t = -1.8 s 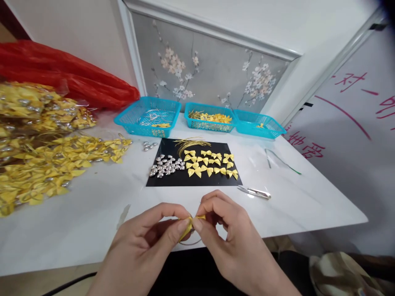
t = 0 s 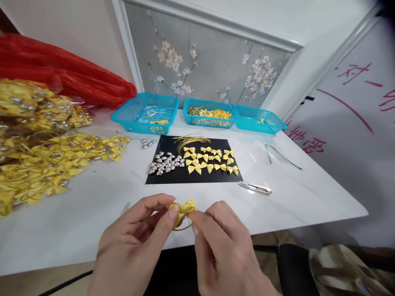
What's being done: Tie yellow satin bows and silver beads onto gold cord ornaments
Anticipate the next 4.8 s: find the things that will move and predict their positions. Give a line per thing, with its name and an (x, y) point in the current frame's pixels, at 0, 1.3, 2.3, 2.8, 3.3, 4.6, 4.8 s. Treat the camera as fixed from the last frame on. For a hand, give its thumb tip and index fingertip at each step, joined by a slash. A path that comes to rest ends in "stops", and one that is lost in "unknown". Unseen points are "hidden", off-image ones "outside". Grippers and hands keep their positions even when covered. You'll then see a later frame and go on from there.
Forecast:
yellow satin bow ornament with silver bead and gold cord loop: (183, 213) (185, 217) (187, 221) (189, 222) (188, 215) (179, 221) (184, 226)
left hand: (177, 206)/(170, 201) (182, 211)/(177, 210) (181, 217)/(181, 215) (189, 231)/(180, 214) (178, 223)/(181, 230) (183, 222)/(191, 234) (185, 224)/(190, 237)
right hand: (203, 228)/(183, 217) (200, 227)/(186, 227) (199, 225)/(191, 237) (203, 225)/(194, 236) (199, 223)/(185, 228) (194, 217)/(179, 235) (198, 214)/(189, 234)

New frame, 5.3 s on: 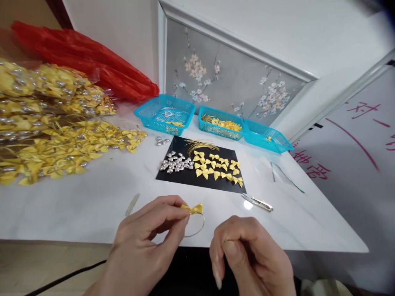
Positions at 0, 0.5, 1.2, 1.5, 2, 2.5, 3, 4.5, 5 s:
yellow satin bow ornament with silver bead and gold cord loop: (193, 210) (197, 216) (199, 222) (202, 215) (196, 217) (196, 215) (204, 216) (195, 225) (198, 225)
left hand: (184, 216)/(193, 219) (185, 222)/(188, 225) (183, 221)/(198, 226) (187, 216)/(197, 225) (189, 213)/(195, 225) (185, 219)/(193, 234) (197, 211)/(203, 227) (193, 222)/(191, 237) (196, 221)/(196, 237)
right hand: (228, 240)/(221, 260) (204, 219)/(205, 225) (201, 216)/(201, 238) (225, 207)/(222, 186) (210, 201)/(208, 209) (212, 200)/(208, 207) (223, 198)/(219, 208) (218, 226)/(199, 230) (211, 221)/(194, 224)

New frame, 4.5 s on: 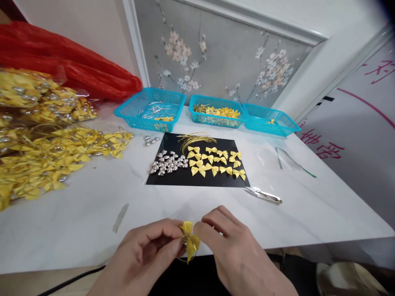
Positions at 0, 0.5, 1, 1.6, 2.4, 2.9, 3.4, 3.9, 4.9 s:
yellow satin bow ornament with silver bead and gold cord loop: (189, 238) (191, 238) (188, 225) (189, 238) (188, 236) (183, 240) (185, 245) (187, 243) (186, 256)
left hand: (185, 237)/(184, 255) (188, 235)/(190, 253) (192, 237)/(196, 247) (188, 236)/(185, 254) (184, 239)/(185, 247) (178, 242)/(180, 243) (185, 240)/(183, 253) (185, 242)/(184, 255) (194, 240)/(182, 233)
right hand: (217, 236)/(194, 244) (208, 231)/(187, 239) (200, 233)/(186, 238) (208, 217)/(202, 227) (203, 226)/(190, 235) (195, 235)/(181, 252) (197, 228)/(192, 240) (204, 219)/(202, 229) (198, 244)/(174, 253)

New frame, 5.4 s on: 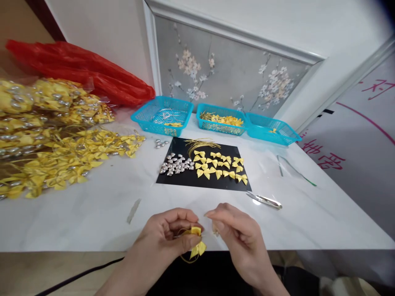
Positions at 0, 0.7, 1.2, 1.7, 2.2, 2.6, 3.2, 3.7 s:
yellow satin bow ornament with silver bead and gold cord loop: (195, 243) (187, 229) (193, 208) (193, 203) (196, 203) (197, 197) (193, 202) (193, 220)
metal thread snips: hidden (262, 197) (227, 212) (212, 210) (211, 210) (218, 209) (238, 207) (238, 207)
left hand: (205, 234)/(200, 225) (191, 217)/(191, 204) (200, 209)/(196, 202) (196, 204)/(192, 197) (203, 204)/(200, 198) (206, 199)/(202, 190) (202, 200)/(197, 187) (190, 222)/(189, 200)
right hand: (217, 219)/(202, 220) (264, 199)/(261, 193) (235, 215)/(222, 212) (220, 210)/(207, 202) (218, 206)/(205, 208) (221, 203)/(209, 198) (224, 221)/(207, 216) (206, 224)/(204, 232)

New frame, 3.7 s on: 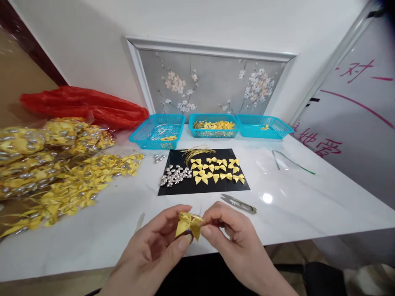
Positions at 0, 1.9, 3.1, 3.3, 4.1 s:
yellow satin bow ornament with silver bead and gold cord loop: (189, 224) (198, 216) (123, 272) (111, 269) hidden
left hand: (186, 227)/(186, 207) (159, 231)/(166, 221) (117, 270)/(120, 285) (101, 264)/(110, 281) (93, 201)/(90, 202)
right hand: (201, 227)/(200, 233) (192, 208)/(196, 204) (113, 245)/(136, 263) (120, 229)/(131, 247) (147, 241)/(149, 230)

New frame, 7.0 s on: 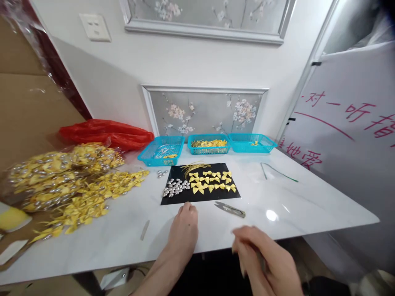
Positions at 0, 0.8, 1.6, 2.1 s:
metal thread snips: (231, 210) (237, 207) (241, 210) (241, 210)
left hand: (200, 217)/(198, 212) (191, 215)/(187, 215) (197, 221)/(199, 228) (189, 229)/(192, 242)
right hand: (240, 237)/(231, 237) (235, 207)/(228, 205) (200, 214)/(197, 221) (195, 216)/(191, 225)

